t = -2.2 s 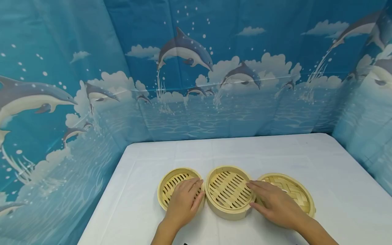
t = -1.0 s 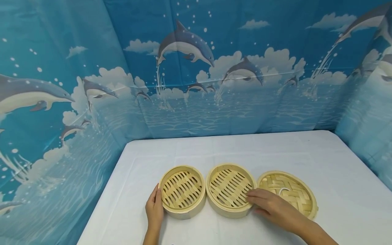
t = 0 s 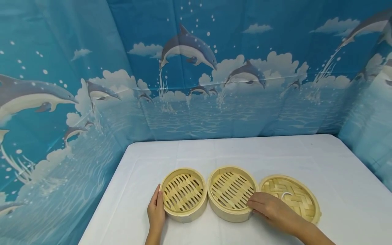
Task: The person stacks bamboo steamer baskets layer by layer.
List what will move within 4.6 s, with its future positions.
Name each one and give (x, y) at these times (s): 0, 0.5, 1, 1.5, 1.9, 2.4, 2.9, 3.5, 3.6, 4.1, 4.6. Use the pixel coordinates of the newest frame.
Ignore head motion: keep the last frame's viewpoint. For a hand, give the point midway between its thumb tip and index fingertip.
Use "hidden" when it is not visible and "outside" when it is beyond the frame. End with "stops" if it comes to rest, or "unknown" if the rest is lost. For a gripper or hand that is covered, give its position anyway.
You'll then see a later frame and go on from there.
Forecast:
round bamboo steamer basket with slatted base: (233, 191) (233, 179) (217, 169) (198, 176) (185, 181) (181, 183) stops
right hand: (255, 208) (255, 196) (237, 187) (218, 192) (206, 197) (200, 199) (200, 201) (207, 193) (207, 193) (204, 197) (199, 200)

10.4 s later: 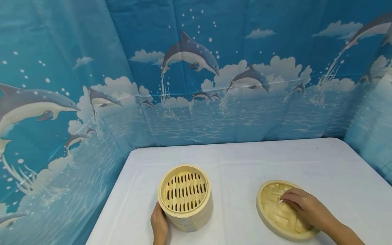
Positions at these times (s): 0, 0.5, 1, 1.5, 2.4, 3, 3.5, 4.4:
woven bamboo steamer lid with loop handle: (287, 208) (260, 182) (218, 179) (198, 184) (187, 184) (185, 184) stops
right hand: (289, 201) (263, 174) (223, 168) (203, 175) (191, 175) (188, 175) stops

